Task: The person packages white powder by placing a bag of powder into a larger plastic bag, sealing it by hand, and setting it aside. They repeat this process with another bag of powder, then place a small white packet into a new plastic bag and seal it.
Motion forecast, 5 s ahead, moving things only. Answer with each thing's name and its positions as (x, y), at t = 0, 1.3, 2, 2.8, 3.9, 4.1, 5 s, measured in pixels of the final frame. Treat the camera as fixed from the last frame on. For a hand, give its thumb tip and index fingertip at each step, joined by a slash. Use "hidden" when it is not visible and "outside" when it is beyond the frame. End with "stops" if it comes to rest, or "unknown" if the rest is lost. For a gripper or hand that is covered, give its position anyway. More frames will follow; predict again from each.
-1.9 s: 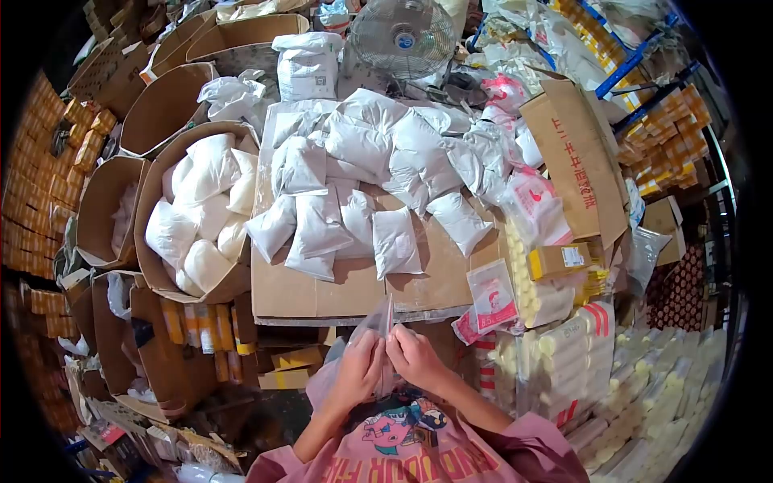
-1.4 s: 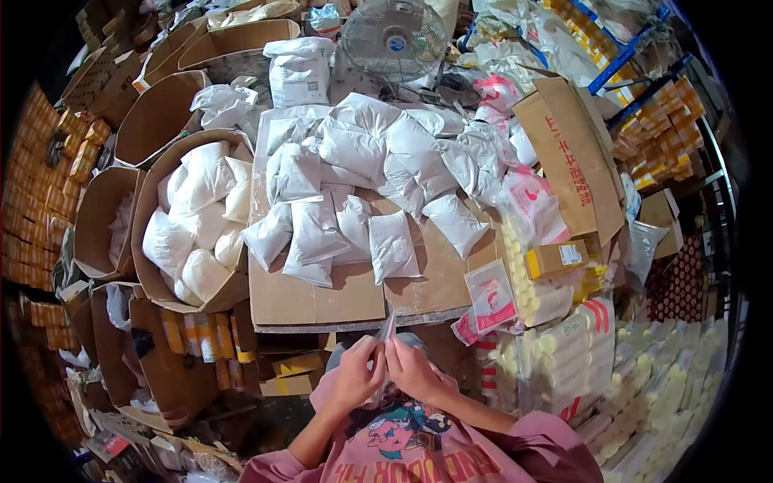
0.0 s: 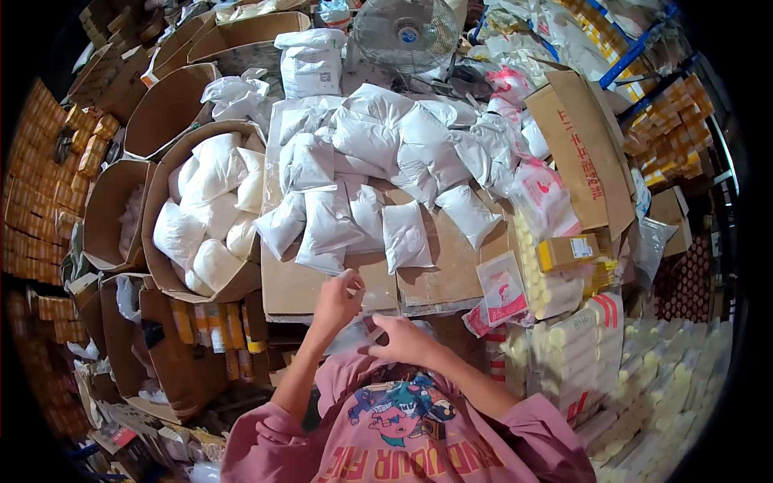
white powder bag with label: (406, 235) (406, 235) (406, 235) (410, 240) (408, 256) (409, 254) (411, 267)
clear zip bag with red seal: (356, 332) (374, 342) (417, 293) (422, 275) (412, 288) (416, 289) (411, 300)
left hand: (364, 300)/(359, 287) (341, 315)/(331, 299) (395, 272)/(387, 269) (401, 271)/(398, 271) (388, 285)/(388, 276) (403, 289)/(399, 285) (392, 289)/(392, 294)
right hand: (370, 346)/(372, 329) (419, 338)/(420, 334) (434, 281)/(436, 268) (431, 263)/(435, 267) (423, 276)/(423, 278) (426, 276)/(425, 276) (428, 283)/(426, 285)

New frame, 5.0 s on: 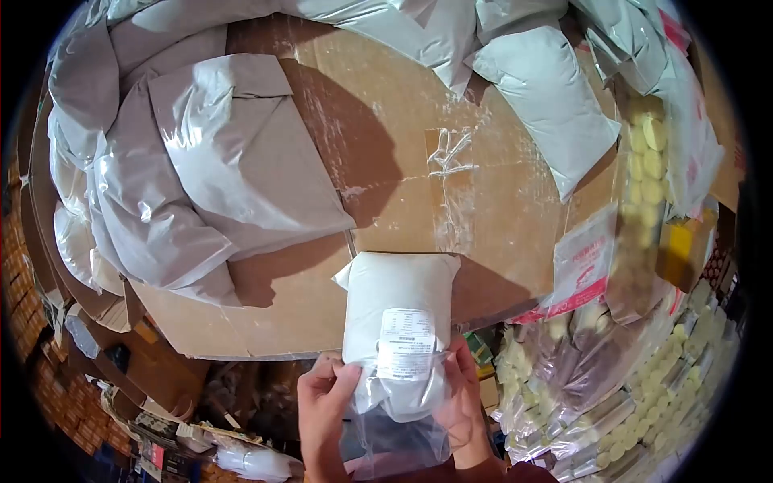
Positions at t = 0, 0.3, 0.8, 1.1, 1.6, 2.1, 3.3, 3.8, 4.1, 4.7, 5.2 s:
white powder bag with label: (399, 332) (389, 326) (383, 306) (397, 302) (408, 308) (412, 296) hidden hidden hidden (399, 423) (391, 445)
clear zip bag with red seal: (396, 429) (389, 410) (382, 389) (401, 381) (414, 392) (407, 369) hidden hidden hidden (403, 448) (394, 461)
left hand: (352, 369)/(352, 383) (341, 350)/(340, 362) (332, 337)/(326, 340) (370, 325)/(355, 325) (366, 336)/(367, 350) (373, 319)/(352, 327) unknown
right hand: (445, 352)/(442, 356) (440, 387)/(444, 372) (438, 335)/(448, 335) (451, 320)/(457, 331) (453, 321)/(450, 333) (459, 296)/(463, 303) unknown

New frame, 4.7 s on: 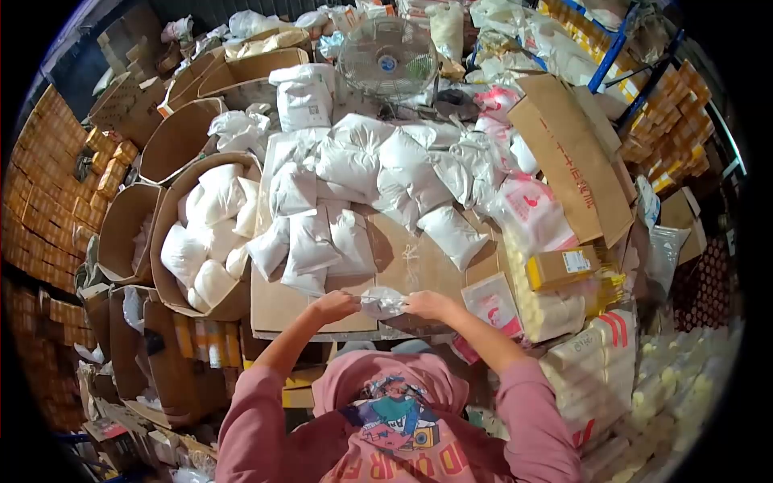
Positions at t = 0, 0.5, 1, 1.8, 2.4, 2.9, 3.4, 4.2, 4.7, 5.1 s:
white powder bag with label: (383, 303) (379, 305) (376, 304) (377, 309) (388, 285) (396, 267) (393, 302) (394, 296) (395, 302) (399, 303)
clear zip bag with red seal: (383, 303) (379, 308) (376, 306) (378, 315) (389, 281) (395, 273) (393, 309) (394, 303) (394, 312) (397, 313)
left hand: (350, 308)/(356, 307) (371, 312)/(360, 313) (358, 299)/(359, 292) (354, 322)/(356, 322) (362, 263)/(359, 266) (368, 295)/(372, 291) (373, 316)/(370, 320) (407, 326)/(404, 320) (362, 316)/(372, 312) (362, 306)/(370, 304)
right hand: (414, 310)/(410, 309) (402, 315)/(398, 313) (391, 309)/(396, 296) (402, 319)/(404, 319) (418, 264)/(418, 264) (417, 301)/(414, 298) (410, 326)/(417, 317) (415, 320)/(415, 322) (408, 320)/(407, 323) (409, 319)/(408, 322)

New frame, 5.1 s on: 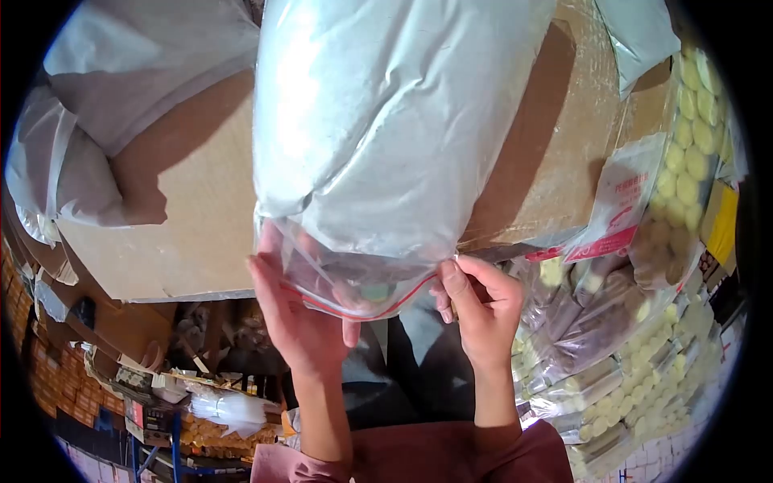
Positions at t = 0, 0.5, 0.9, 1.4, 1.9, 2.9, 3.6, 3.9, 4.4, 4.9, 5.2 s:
white powder bag with label: (386, 115) (387, 126) (383, 134) (418, 129) (422, 103) outside hidden hidden hidden hidden hidden
clear zip bag with red seal: (382, 145) (382, 150) (380, 157) (412, 148) (419, 128) outside hidden hidden hidden hidden hidden
left hand: (241, 262)/(277, 206) (430, 284)/(424, 265) (432, 272)/(434, 266) (346, 266)/(356, 264) (260, 267)/(265, 256) outside unknown
right hand: (444, 269)/(437, 266) (442, 274)/(443, 266) (446, 272)/(450, 268) (463, 276)/(462, 272) (473, 266)/(474, 263) outside unknown

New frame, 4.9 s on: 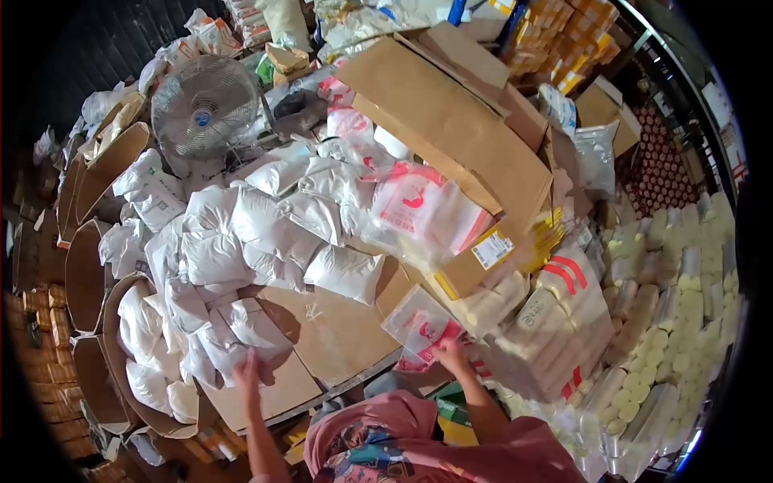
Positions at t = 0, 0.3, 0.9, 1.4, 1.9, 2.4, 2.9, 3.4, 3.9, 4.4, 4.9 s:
clear zip bag with red seal: hidden hidden (449, 221) (443, 224) (407, 278) (347, 359) (269, 407) (240, 437) (197, 465) stops
left hand: (250, 352)/(261, 362) (300, 425)/(306, 434) (277, 386)/(282, 396) (272, 383)/(276, 391) (279, 393)/(283, 397) (357, 402)/(354, 399) (282, 382)/(290, 384) (243, 422)/(249, 420) (194, 451)/(196, 446) (197, 454)/(199, 449) (201, 453)/(206, 453)
right hand: (433, 349)/(439, 352) (452, 240)/(458, 234) (429, 208)/(432, 205) (442, 216)/(447, 219) (270, 456)/(268, 453) (344, 327)/(349, 330) (301, 393)/(300, 389) (250, 431)/(247, 420) (208, 457)/(205, 444) (212, 458)/(210, 447) (216, 460)/(209, 451)

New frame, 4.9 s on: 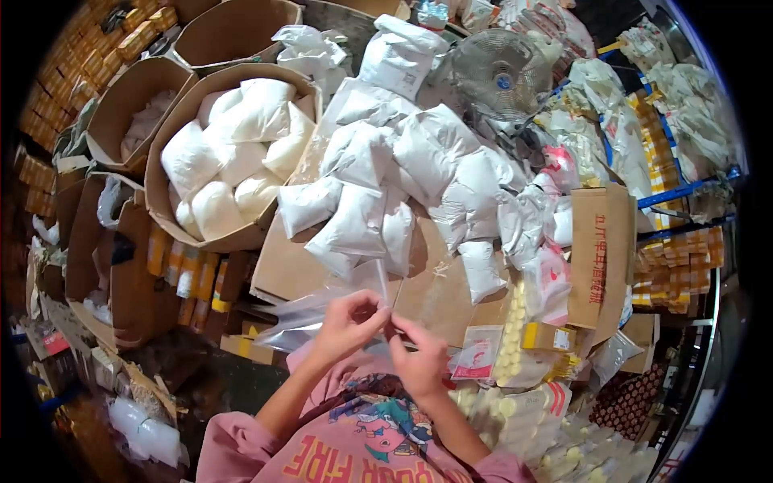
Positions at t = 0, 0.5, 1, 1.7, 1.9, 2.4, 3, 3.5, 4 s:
clear zip bag with red seal: (329, 314) (322, 314) (344, 338) (377, 348) (378, 347) (393, 345) (413, 329) (440, 318) (392, 307)
left hand: (387, 310)/(386, 313) (384, 326)/(375, 329) (385, 338)/(381, 347) (419, 355)/(409, 360) (424, 354)/(417, 357) (394, 353)/(385, 354) (400, 320)/(386, 317) (435, 334)/(437, 317) (381, 316)/(381, 286)
right hand: (392, 330)/(394, 314) (389, 337)/(388, 331) (390, 349)/(393, 345) (416, 360)/(420, 352) (414, 356)/(417, 356) (403, 353)/(410, 350) (444, 335)/(450, 334) (443, 330)/(452, 331) (427, 319)/(434, 319)

